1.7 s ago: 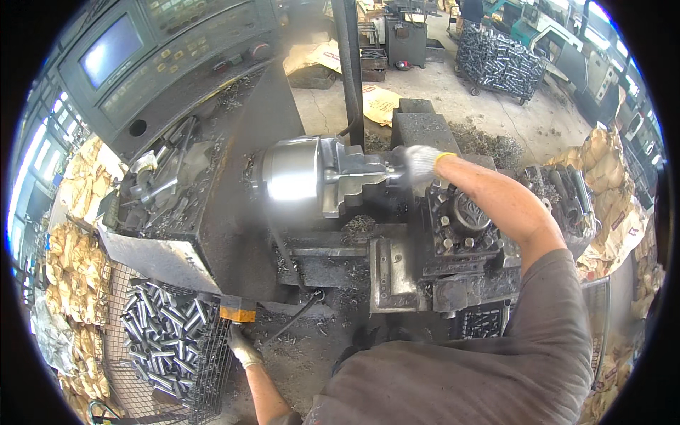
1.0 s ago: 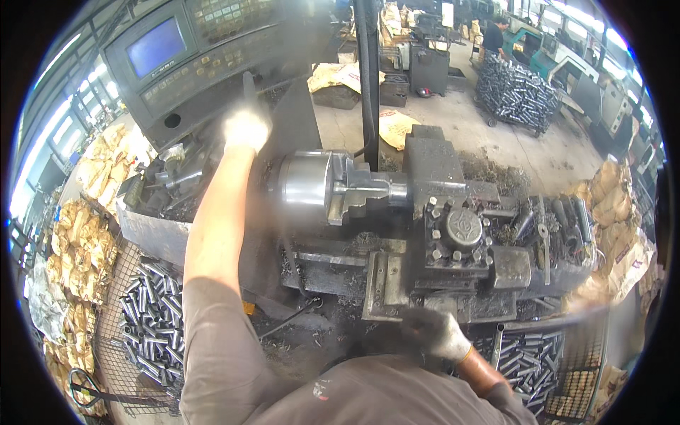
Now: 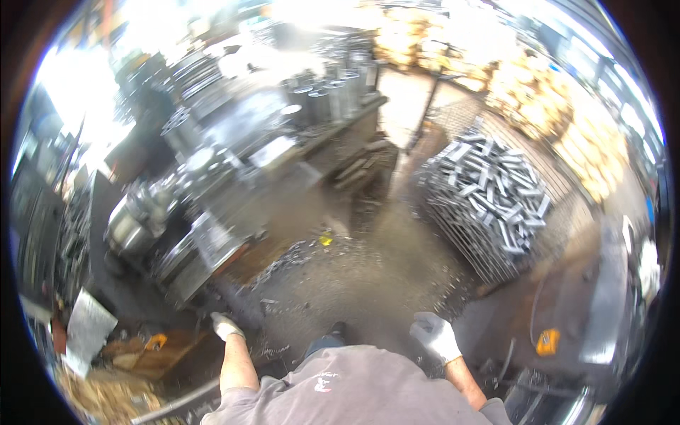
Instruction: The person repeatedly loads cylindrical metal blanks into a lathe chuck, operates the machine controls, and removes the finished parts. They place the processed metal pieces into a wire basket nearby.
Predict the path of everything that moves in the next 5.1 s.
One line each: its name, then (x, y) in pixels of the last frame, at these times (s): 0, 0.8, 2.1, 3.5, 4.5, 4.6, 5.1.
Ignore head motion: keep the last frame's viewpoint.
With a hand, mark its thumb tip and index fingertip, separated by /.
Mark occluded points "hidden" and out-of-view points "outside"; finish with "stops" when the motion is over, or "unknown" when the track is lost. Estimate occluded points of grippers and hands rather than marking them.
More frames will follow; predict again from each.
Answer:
steel plug gauge: hidden (288, 122) (296, 132) (188, 172) (184, 175) (208, 154) (290, 133)
left hand: (213, 315)/(220, 317) (170, 292)/(177, 293) (157, 167)/(151, 170) (176, 202)/(170, 196) (174, 201)/(170, 192) (170, 200)/(169, 190) (169, 201)/(162, 179)
right hand: (414, 329)/(417, 318) (318, 245)/(317, 238) (303, 133)/(303, 131) (205, 177)/(204, 176) (207, 175)/(205, 175) (228, 156)/(225, 155) (299, 132)/(300, 130)

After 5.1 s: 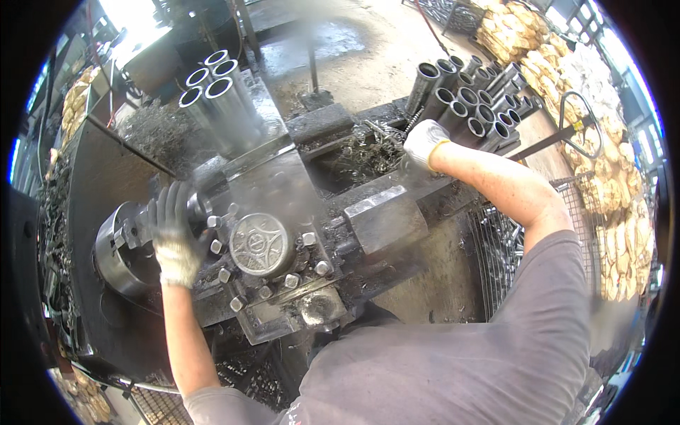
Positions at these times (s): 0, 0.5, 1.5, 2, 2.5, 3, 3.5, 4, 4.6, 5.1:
steel tube: (199, 206) (199, 206) (210, 115) (254, 333) (317, 314) (305, 334) stops
steel tube: (234, 115) (234, 115) (234, 115) (234, 115) (234, 115) (240, 112) (143, 328) (240, 331) (141, 259) (213, 198)
steel plug gauge: (412, 157) (432, 150) stops
split steel sleeve half: hidden hidden (265, 108) (276, 320) (274, 309) (274, 309) (274, 309) (236, 312) (169, 261) hidden
split steel sleeve half: hidden hidden (244, 129) (269, 337) (242, 347) (237, 350) (234, 348) (231, 347) (160, 302) hidden
left hand: (193, 227)/(181, 193) (188, 290)/(175, 273) (127, 251)/(103, 242) (254, 319)/(258, 310) (210, 331)/(236, 322) (210, 359)/(216, 317) (183, 346)/(132, 325) (188, 334)/(214, 313) (179, 245)/(163, 236) (228, 350)/(228, 346)
right hand: (421, 155)/(422, 150) (361, 144)/(369, 135) (251, 153)/(246, 97) (283, 355)/(295, 340) (311, 326)/(308, 309) (232, 108)/(232, 83) (161, 361)/(134, 338) (238, 341)/(247, 318) (190, 337)/(148, 265) (229, 212)/(221, 189)

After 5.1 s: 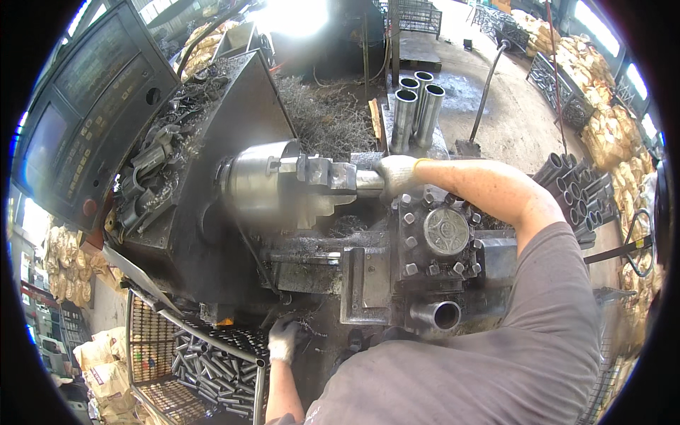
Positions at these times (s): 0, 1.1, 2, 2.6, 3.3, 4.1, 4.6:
steel tube: (435, 314) (435, 314) (434, 324) outside hidden hidden hidden
left hand: (293, 319)/(290, 316) (167, 313)/(150, 304) (342, 392)/(336, 386) outside unknown
right hand: (386, 200)/(382, 179) (465, 188)/(465, 169) (429, 318)/(436, 302) outside outside unknown

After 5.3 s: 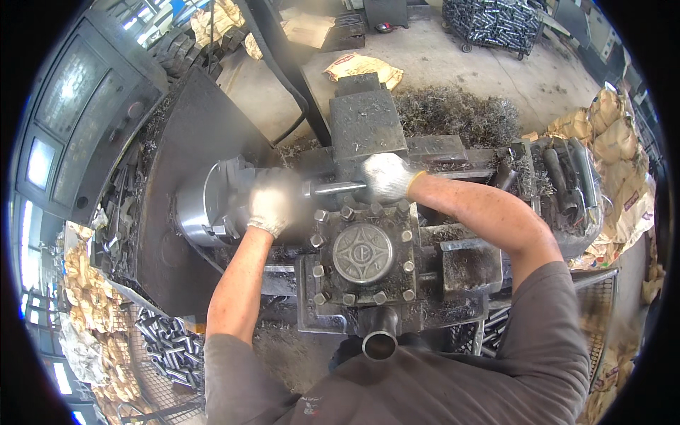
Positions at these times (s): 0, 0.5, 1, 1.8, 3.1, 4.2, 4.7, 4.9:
steel tube: (305, 193) (305, 193) (305, 193) (305, 193) (279, 304) hidden hidden hidden
steel tube: (380, 336) (380, 336) (380, 336) (380, 336) (380, 336) (380, 336) (269, 338) (259, 325)
steel plug gauge: (334, 188) (484, 195) (506, 177) hidden (495, 205) stops
split steel sleeve half: hidden hidden hidden hidden (288, 318) (327, 311) (336, 294) (293, 296)
split steel sleeve half: hidden hidden hidden hidden (289, 325) (298, 338) (278, 333) (269, 316)
left hand: (296, 200)/(295, 182) (299, 192)/(298, 169) (206, 336)/(203, 335) (226, 213)/(206, 181) (287, 321)/(294, 292) (276, 310)/(306, 318) (272, 305)/(290, 308) (244, 290)/(270, 282)
right hand: (359, 195)/(365, 188) (506, 195)/(508, 189) (509, 218)/(511, 207) (318, 145)/(312, 130) (289, 340)/(305, 304) (440, 349)/(474, 322) (332, 311)/(337, 295) (292, 316)/(306, 300)

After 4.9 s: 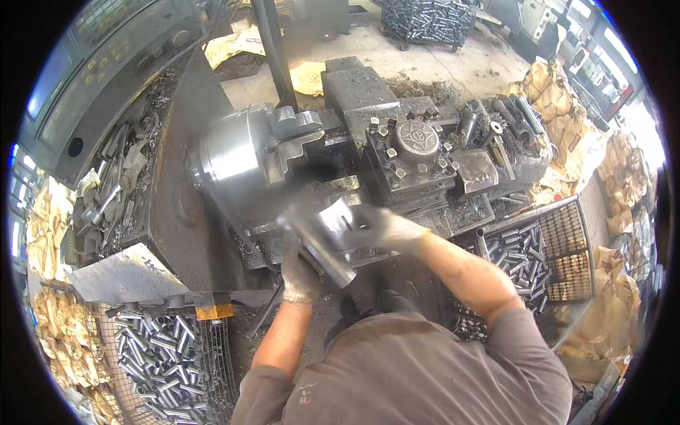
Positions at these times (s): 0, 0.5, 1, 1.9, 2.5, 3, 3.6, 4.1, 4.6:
steel tube: (319, 249) (342, 108) (336, 130) (325, 127) (325, 127) hidden hidden hidden hidden
split steel sleeve half: (337, 222) (345, 105) hidden hidden hidden hidden hidden hidden hidden
split steel sleeve half: (311, 257) (350, 113) hidden hidden hidden hidden hidden hidden hidden
left hand: (282, 230)/(305, 221) (276, 267)/(278, 259) (212, 335)/(224, 327) (172, 214)/(148, 193) (284, 234)/(269, 222) outside (535, 408)/(537, 397) outside outside
right hand: (346, 236)/(349, 224) (372, 100)/(363, 90) (367, 142)/(364, 131) (405, 236)/(396, 221) (377, 266)/(362, 256) (317, 360)/(303, 358) outside outside outside

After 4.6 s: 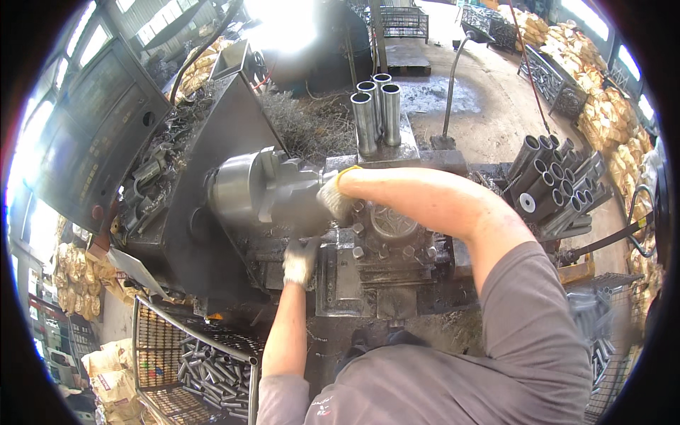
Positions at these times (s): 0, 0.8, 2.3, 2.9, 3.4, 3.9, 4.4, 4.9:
steel tube: (325, 182) (325, 182) (325, 182) (322, 177) (319, 183) (328, 182) (346, 153) (313, 312)
steel tube: (364, 125) (353, 127) (238, 209) (336, 273) (332, 274) (263, 183) (339, 273) (347, 271)
split steel sleeve half: hidden hidden hidden hidden hidden hidden (366, 146) (336, 315)
split steel sleeve half: hidden hidden hidden hidden hidden hidden (367, 158) (328, 324)
left hand: (313, 242)/(296, 232) (301, 211)/(296, 196) (282, 211)/(271, 202) (358, 276)/(342, 261) (354, 274)/(340, 264) (289, 189)/(271, 186) (354, 278)/(338, 256) (320, 298)/(327, 291)
right hand: (342, 224)/(340, 214) (344, 108)/(355, 102) (365, 170)/(366, 164) (336, 197)/(338, 186) (340, 201)/(343, 185) (343, 203)/(343, 187) (393, 163)/(388, 142) (329, 338)/(337, 330)

